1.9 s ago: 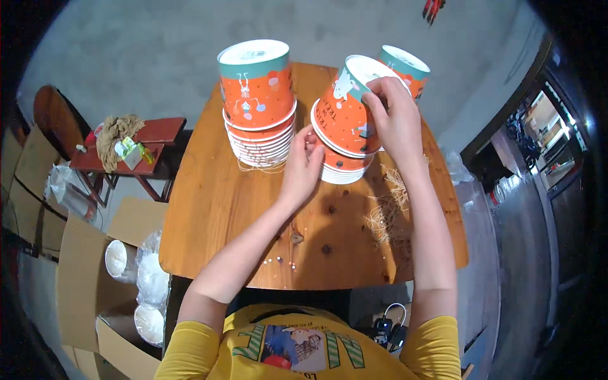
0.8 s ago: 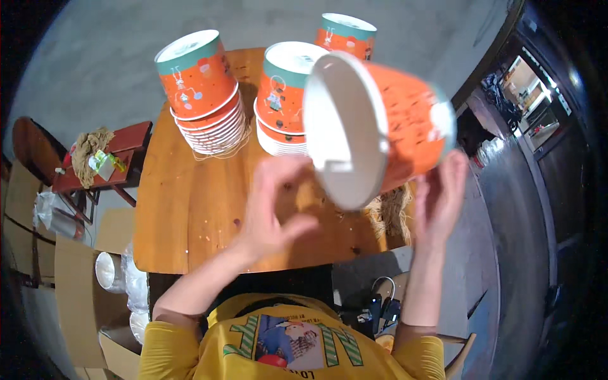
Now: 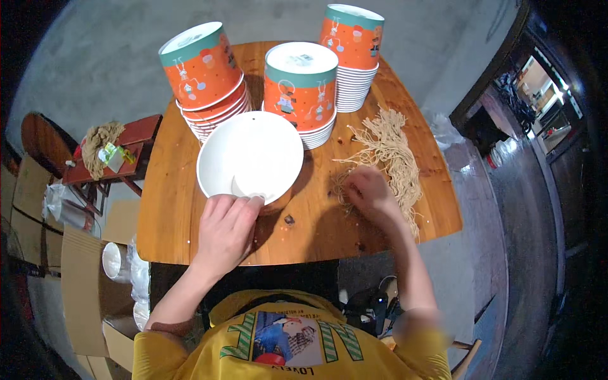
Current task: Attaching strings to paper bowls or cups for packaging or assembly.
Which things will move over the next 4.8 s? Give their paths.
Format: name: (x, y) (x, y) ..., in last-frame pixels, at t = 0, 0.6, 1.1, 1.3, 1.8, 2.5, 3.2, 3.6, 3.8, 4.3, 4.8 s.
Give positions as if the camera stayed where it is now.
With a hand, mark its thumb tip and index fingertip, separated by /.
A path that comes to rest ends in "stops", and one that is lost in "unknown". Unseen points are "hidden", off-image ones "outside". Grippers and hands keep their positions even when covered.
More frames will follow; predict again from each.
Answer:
orange and teal paper bucket: (251, 161) (256, 161) (252, 162) (252, 162) (252, 162) (245, 167) (239, 168) stops
piece of twine: hidden hidden (357, 172) (354, 159) (318, 211) (300, 221) (295, 215) (293, 212) (285, 209) (296, 205) (287, 179)
left hand: (253, 218)/(260, 200) (250, 214)/(262, 188) (302, 184)/(315, 151) (356, 175)/(359, 155) (279, 241)/(283, 241) (241, 214)/(238, 200) (255, 204)/(268, 187) (256, 202)/(269, 183) (260, 190)/(269, 182) (275, 165)/(272, 175) (286, 189)/(290, 189)
right hand: (350, 193)/(352, 187) (346, 192)/(351, 188) (360, 168)/(364, 164) (359, 154)/(364, 154) (364, 188)/(365, 173) (278, 220)/(282, 220) (280, 207)/(287, 208) (276, 202)/(284, 204) (274, 201)/(281, 202) (283, 204)/(287, 207) (288, 188)/(294, 185)

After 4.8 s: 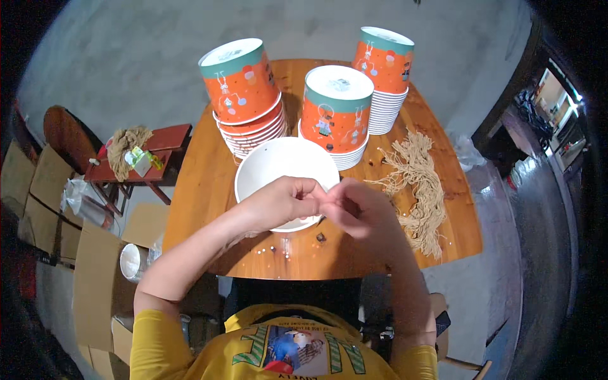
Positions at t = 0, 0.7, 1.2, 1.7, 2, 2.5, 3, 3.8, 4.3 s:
piece of twine: (326, 198) (339, 205) (333, 219) (338, 210) (333, 196) (348, 206) (346, 218) (338, 215) (334, 215)
left hand: (324, 208)/(328, 208) (333, 207)/(334, 214) (328, 209)/(334, 207) (330, 212)/(334, 208) (332, 215)/(334, 217) (339, 213)/(338, 218) (338, 207)/(337, 212) (328, 221)/(338, 204) (328, 221)/(342, 195)
right hand: (328, 206)/(333, 204) (340, 213)/(347, 205) (324, 222)/(328, 215) (346, 211)/(347, 204) (341, 197)/(337, 190) (356, 200)/(359, 194) (338, 221)/(346, 215) stops

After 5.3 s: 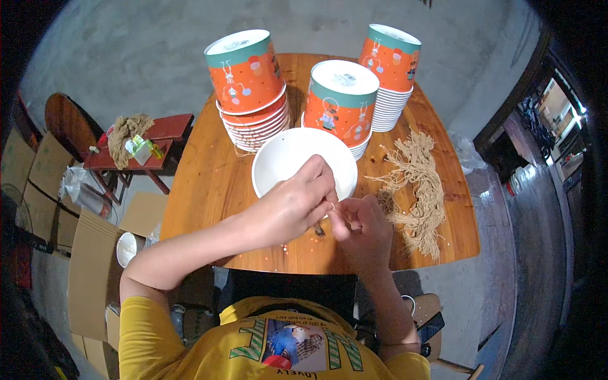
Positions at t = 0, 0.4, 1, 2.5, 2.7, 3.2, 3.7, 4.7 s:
piece of twine: (334, 208) (337, 208) (335, 209) (345, 209) (344, 208) (343, 210) (347, 214) (348, 209)
left hand: (327, 210)/(328, 201) (322, 205)/(331, 197) (328, 209)/(326, 203) (330, 209)/(334, 187) (330, 208)/(334, 187) (334, 206)/(333, 187) (334, 207)/(332, 188) (336, 206)/(331, 205)
right hand: (332, 213)/(342, 209) (335, 215)/(344, 210) (333, 213)/(341, 209) (337, 210)/(343, 208) (340, 210)/(344, 205) (345, 212)/(347, 204) (342, 213)/(348, 207) (350, 212)/(354, 206)

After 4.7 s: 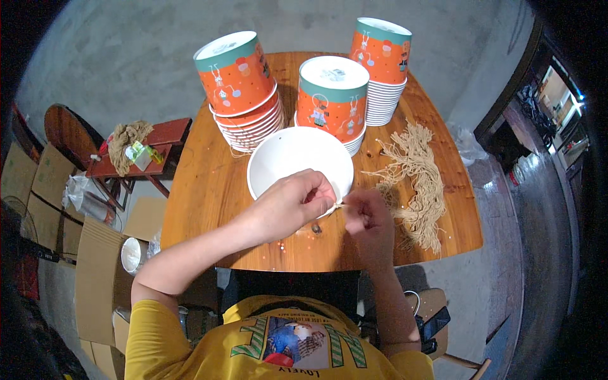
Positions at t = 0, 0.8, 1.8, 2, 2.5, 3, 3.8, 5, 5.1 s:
orange and teal paper bucket: (300, 173) (301, 175) (315, 181) (311, 181) (308, 182) (279, 185) stops
piece of twine: (342, 205) (345, 210) (309, 186) (305, 189) (307, 186) (315, 154) (333, 206) (325, 163) (324, 164)
left hand: (329, 202)/(324, 201) (312, 217)/(306, 207) (290, 212)/(283, 209) (290, 224)/(289, 208) (290, 228)/(292, 216) (232, 178)/(237, 172) (319, 217)/(324, 202) (304, 213)/(307, 201) (305, 213)/(307, 201)
right hand: (344, 208)/(349, 202) (360, 214)/(362, 211) (318, 170)/(326, 172) (317, 167)/(327, 171) (319, 168)/(325, 169) (392, 143)/(379, 140) (373, 155)/(365, 152) (334, 223)/(340, 219) (332, 224)/(338, 220)

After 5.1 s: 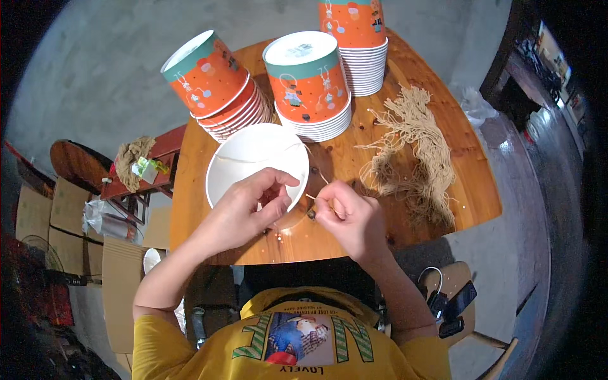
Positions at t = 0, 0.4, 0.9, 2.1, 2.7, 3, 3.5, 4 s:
piece of twine: (303, 145) (299, 144) (296, 145) (275, 161) (295, 159) (298, 157) (308, 155) (316, 156)
left hand: (289, 201)/(291, 187) (288, 199)/(294, 184) (294, 184)/(290, 183) (327, 193)/(332, 191) (330, 187)/(331, 188) (326, 186)/(330, 186) (327, 187)/(332, 185) (329, 187)/(334, 182)
right hand: (322, 208)/(328, 203) (314, 204)/(319, 199) (313, 203)/(319, 199) (330, 160)/(329, 152) (339, 193)/(348, 188) (338, 195)/(346, 189) (340, 198)/(346, 189) (334, 197)/(342, 197)

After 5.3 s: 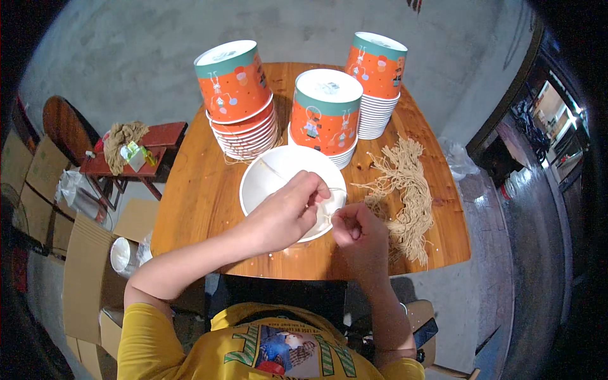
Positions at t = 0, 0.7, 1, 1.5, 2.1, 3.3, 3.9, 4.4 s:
piece of twine: (331, 189) (332, 189) (333, 189) (332, 190) (328, 188) (330, 180) (293, 181) (292, 182)
left hand: (316, 208)/(322, 195) (326, 215)/(322, 212) (326, 218)/(326, 207) (320, 214)/(326, 201) (324, 220)/(325, 216) (339, 214)/(338, 212) (350, 213)/(346, 214) (354, 212)/(354, 209)
right hand: (333, 225)/(340, 218) (333, 224)/(340, 220) (332, 224)/(340, 220) (335, 221)/(341, 216) (336, 219)/(339, 211) (352, 193)/(345, 192) (353, 219)/(362, 216) (348, 226)/(356, 224)

